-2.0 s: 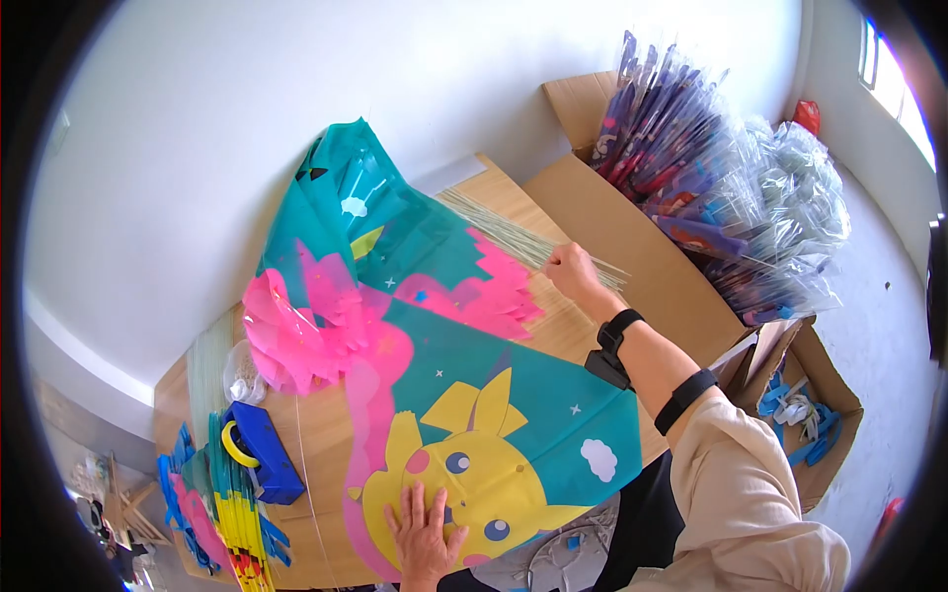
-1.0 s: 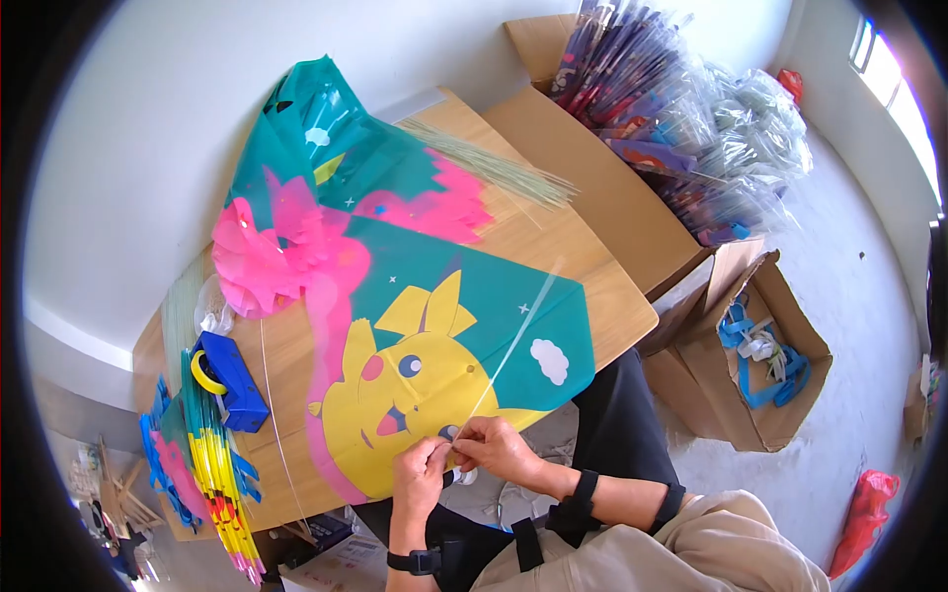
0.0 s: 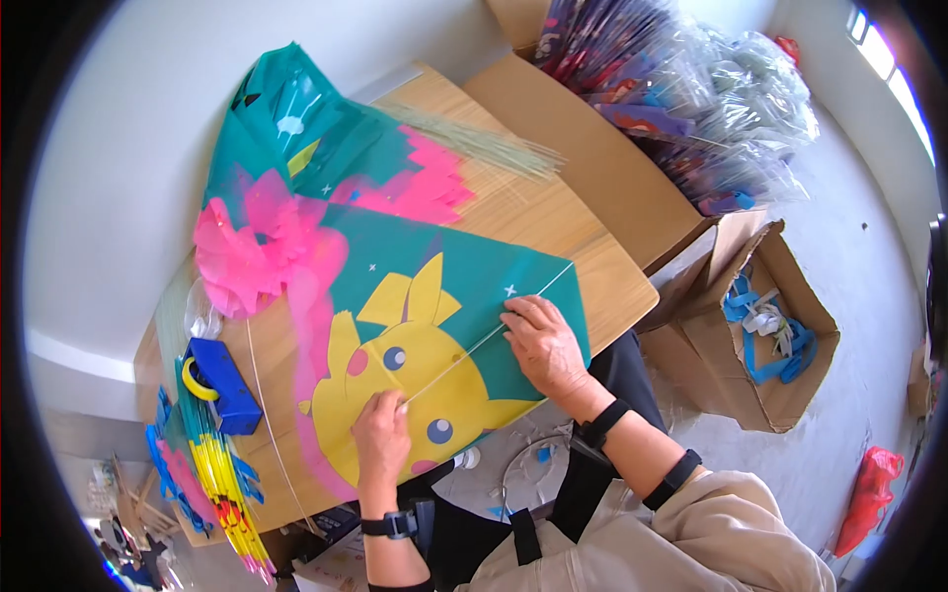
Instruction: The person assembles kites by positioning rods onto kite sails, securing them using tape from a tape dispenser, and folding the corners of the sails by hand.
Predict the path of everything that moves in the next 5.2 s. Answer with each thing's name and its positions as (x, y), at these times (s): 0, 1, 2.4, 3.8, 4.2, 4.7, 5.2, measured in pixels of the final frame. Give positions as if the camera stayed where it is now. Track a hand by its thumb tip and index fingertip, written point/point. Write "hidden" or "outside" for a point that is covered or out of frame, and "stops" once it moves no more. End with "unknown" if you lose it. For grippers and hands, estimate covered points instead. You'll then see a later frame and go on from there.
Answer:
thin white kite rod: (472, 352) (471, 349) (472, 351) (469, 342) (439, 370) stops
thin white kite rod: (264, 414) (264, 414) (264, 414) (264, 414) (305, 451) (372, 499) (320, 509)
left hand: (404, 405)/(401, 396) (449, 358)/(448, 356) (444, 362)/(445, 356) (374, 418)/(367, 410) (291, 478)/(293, 479) (346, 515)/(352, 520) (211, 436)/(210, 431)
right hand: (510, 335)/(508, 317) (512, 333)/(508, 310) (512, 330)/(504, 306) (514, 323)/(505, 299) (414, 396)/(403, 379) (314, 493)/(320, 498) (336, 542)/(345, 550)

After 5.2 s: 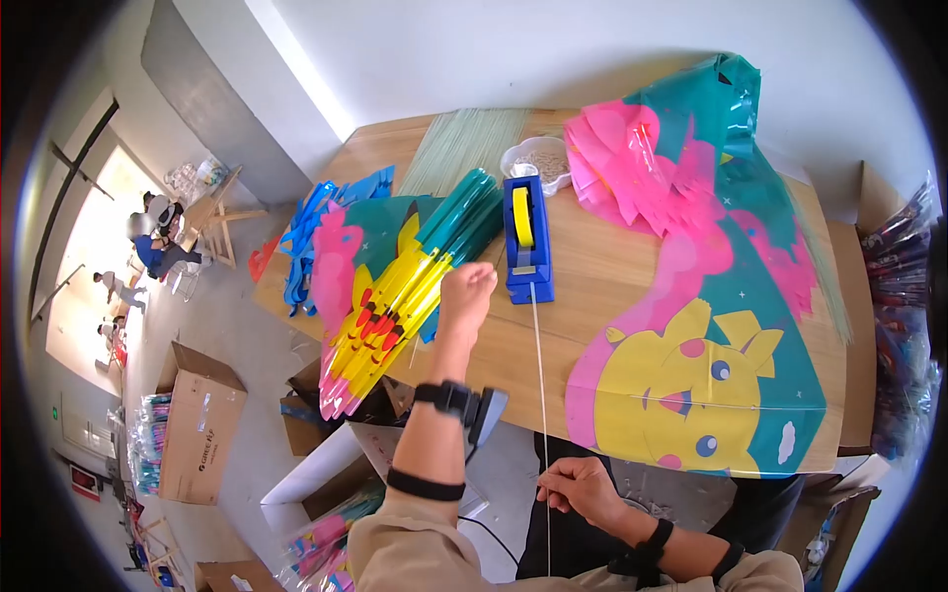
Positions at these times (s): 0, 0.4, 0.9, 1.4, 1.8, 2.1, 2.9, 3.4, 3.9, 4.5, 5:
thin white kite rod: (544, 429) (540, 421) (545, 428) (540, 445) (562, 432) (553, 343) (558, 322) stops
strip of clear tape: hidden (523, 268) (521, 252) (527, 577) (512, 589) hidden hidden hidden hidden hidden hidden
strip of clear tape: hidden hidden hidden hidden hidden hidden (525, 288) (519, 275) (528, 274) (548, 265) (536, 285)
left hand: (494, 271)/(490, 264) (518, 253)/(511, 257) (520, 240)/(511, 248) (526, 567)/(521, 565) (513, 570)/(510, 567) (502, 571)/(498, 547) (501, 572)/(498, 558) (505, 568)/(502, 555) (501, 570)/(499, 560) (499, 567)/(496, 561) (488, 574)/(484, 571)
right hand: (543, 473)/(543, 487) (541, 467)/(542, 480) (546, 465)/(550, 473) (538, 463)/(544, 469) (556, 464)/(561, 469) (548, 345)/(556, 352) (531, 293)/(537, 300) (530, 278)/(535, 282) (533, 275)/(535, 283) (551, 265)/(553, 270) (540, 287)/(544, 289)

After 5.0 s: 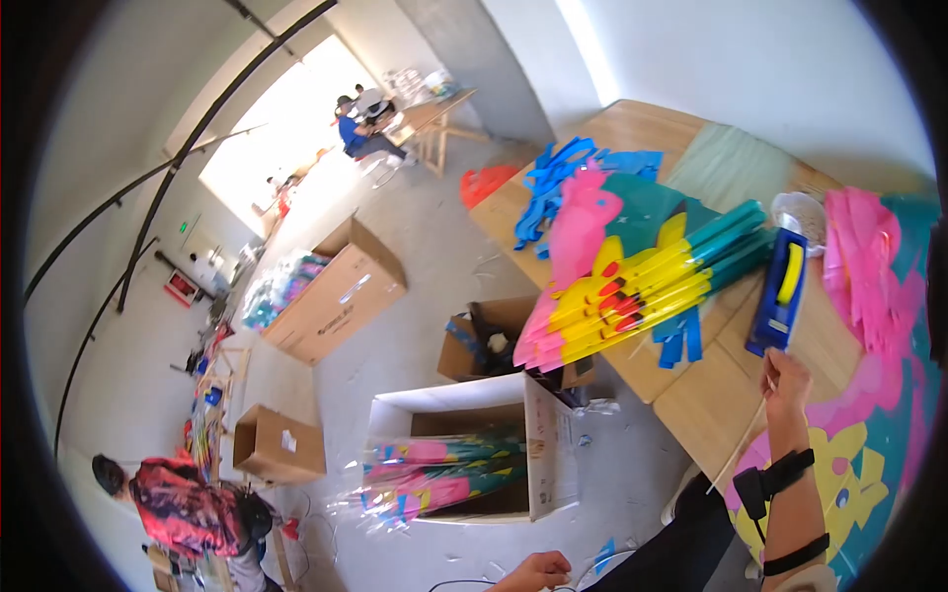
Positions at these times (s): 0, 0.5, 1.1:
strip of clear tape: hidden (627, 534) (757, 538)
strip of clear tape: (773, 342) (866, 503) hidden
left hand: (567, 577)/(564, 571) (609, 558)/(612, 549) (756, 538)/(763, 528)

